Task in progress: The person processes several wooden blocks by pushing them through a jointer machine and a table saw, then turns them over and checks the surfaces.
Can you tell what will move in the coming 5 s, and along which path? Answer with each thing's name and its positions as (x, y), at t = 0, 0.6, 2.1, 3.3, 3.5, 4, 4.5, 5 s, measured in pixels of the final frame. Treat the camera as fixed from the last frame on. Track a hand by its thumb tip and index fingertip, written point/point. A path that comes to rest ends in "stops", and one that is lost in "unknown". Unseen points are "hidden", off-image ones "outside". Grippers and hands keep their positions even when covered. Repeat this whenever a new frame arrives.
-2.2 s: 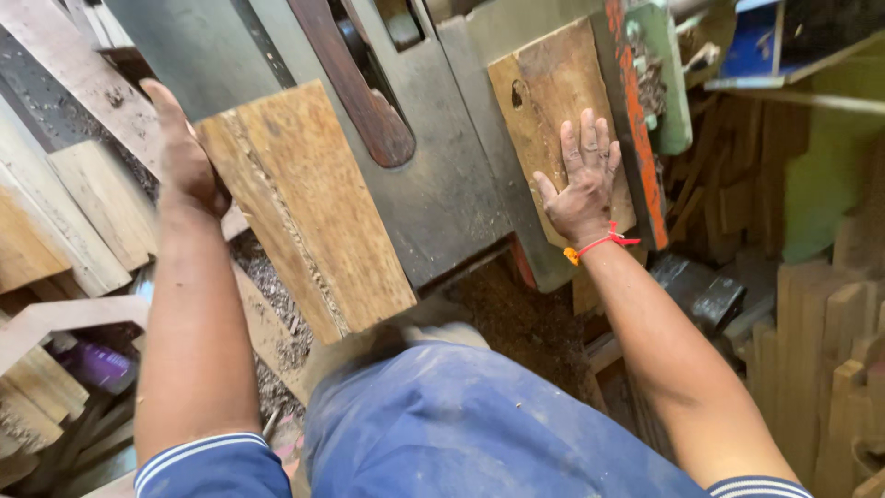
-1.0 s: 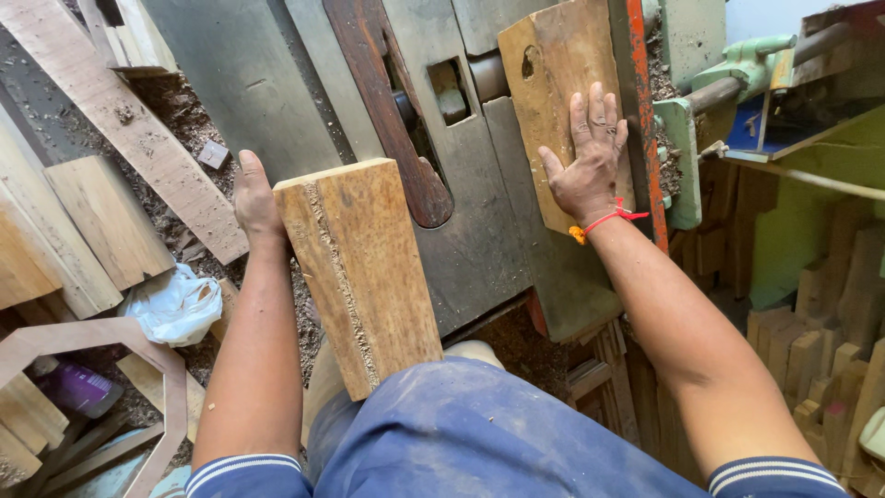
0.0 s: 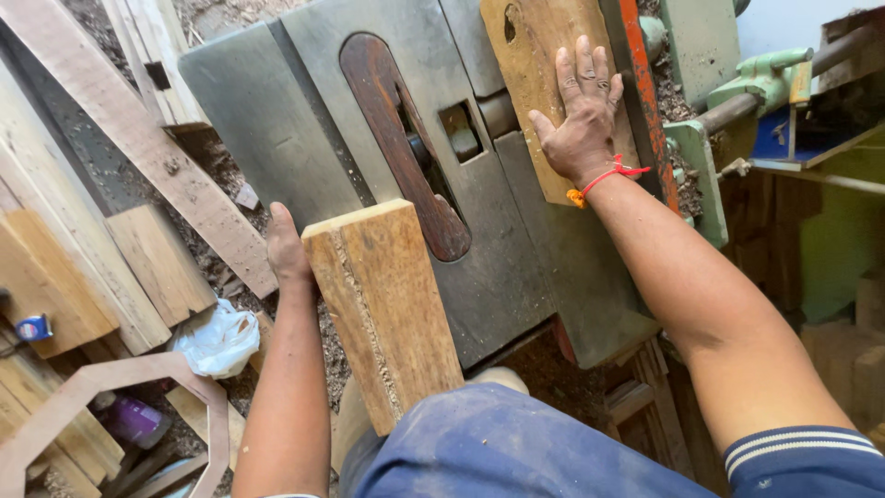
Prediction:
wooden block with a dark knot: (556, 83) outside outside (646, 470) (646, 476) (658, 427) (658, 373) (680, 325)
left hand: (274, 206)/(294, 195) (287, 210)/(304, 200) (277, 192)/(288, 200) (503, 408)/(495, 401) outside/(641, 489) (647, 488)/(650, 447) (660, 399)/(623, 363) (668, 359)/(633, 334)
right hand: (534, 119)/(564, 50) (517, 37)/outside outside outside/(594, 438) outside/(601, 452) outside/(683, 471) (628, 446)/(693, 416) (647, 380)/(690, 357)

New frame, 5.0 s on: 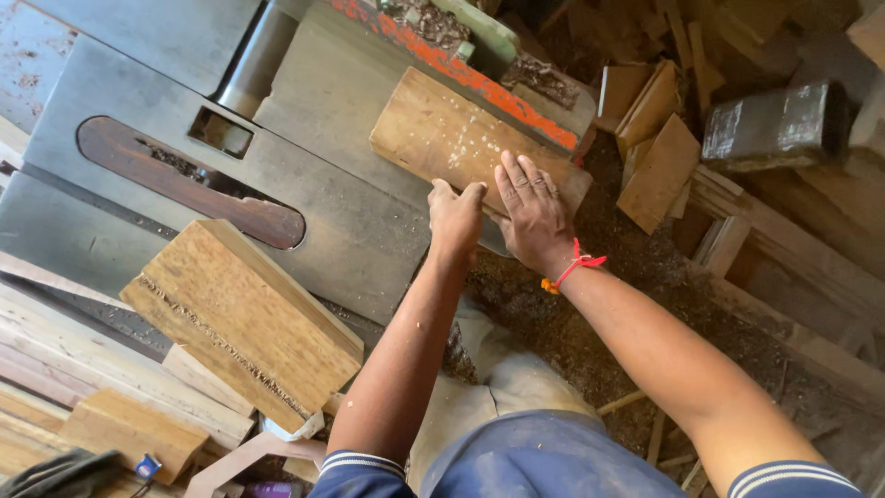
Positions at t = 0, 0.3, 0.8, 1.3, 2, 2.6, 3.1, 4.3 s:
wooden block with a dark knot: (474, 149) (471, 149) (408, 127) (340, 97) (307, 75) (255, 44) (181, 16) (73, 22)
left hand: (482, 187)/(458, 189) (480, 187)/(434, 179) (430, 168)/(392, 165) (246, 218)/(232, 208) (99, 319)/(106, 320) (181, 316)/(219, 328) (174, 311)/(225, 318) (155, 285)/(209, 284)
right hand: (499, 219)/(500, 170) (485, 210)/(491, 149) (439, 171)/(425, 121) (358, 156)/(351, 90) (320, 135)/(312, 66) (266, 104)/(256, 32) (185, 59)/outside (65, 9)/outside

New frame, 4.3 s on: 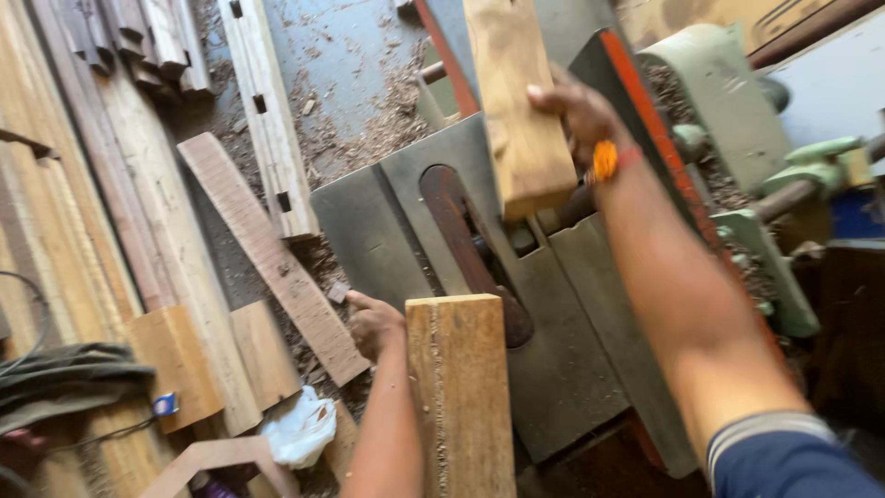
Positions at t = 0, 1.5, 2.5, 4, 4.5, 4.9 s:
wooden block with a dark knot: (519, 100) (771, 462) (697, 313) (628, 191) (598, 150) (580, 116)
left hand: (352, 292)/(381, 311) outside/(804, 482) (687, 409)/(661, 365) (377, 355)/(367, 349) (380, 320)/(368, 335) (372, 331)/(377, 341)
right hand: (546, 105)/(555, 63) outside (712, 402)/(768, 370) (641, 264)/(686, 220) (622, 208)/(661, 162) (585, 168)/(621, 113)

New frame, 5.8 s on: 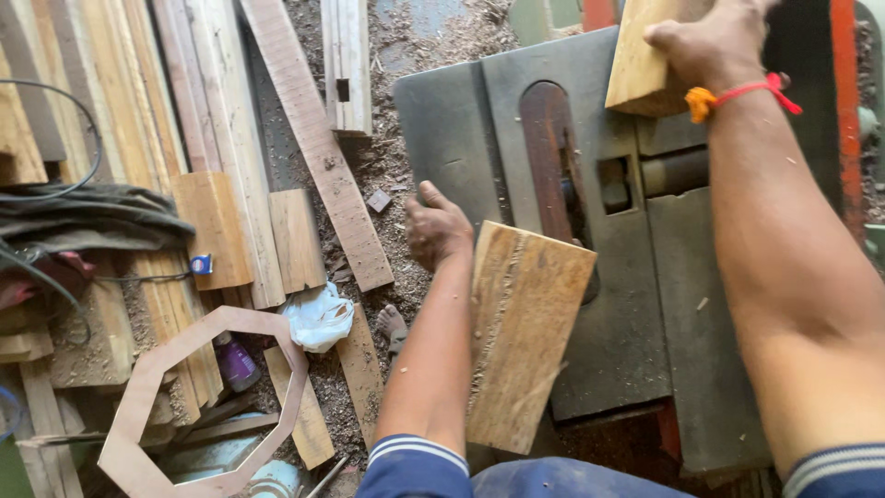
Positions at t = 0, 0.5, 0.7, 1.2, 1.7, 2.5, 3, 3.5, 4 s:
wooden block with a dark knot: (661, 48) (499, 145) (388, 229) (363, 279) (321, 251) stops
wooden block with a rough bark seam: (523, 336) (523, 336) (523, 336) (523, 336) (523, 336) (578, 342) (571, 310) (619, 334) (653, 392)
left hand: (424, 181)/(428, 203) (365, 224)/(413, 201) (298, 298)/(363, 263) (346, 303)/(313, 298) (301, 344)/(281, 350) (431, 375)/(418, 356) (536, 385)/(520, 362) (580, 495)/(552, 438) (578, 488)/(577, 433)
right hand: (659, 20)/(713, 1) (434, 192)/(430, 122) (356, 283)/(370, 232) (438, 353)/(440, 329) (466, 370)/(469, 352) (547, 408)/(601, 384) (578, 402)/(609, 374) (618, 421)/(567, 407) (638, 485)/(640, 417)

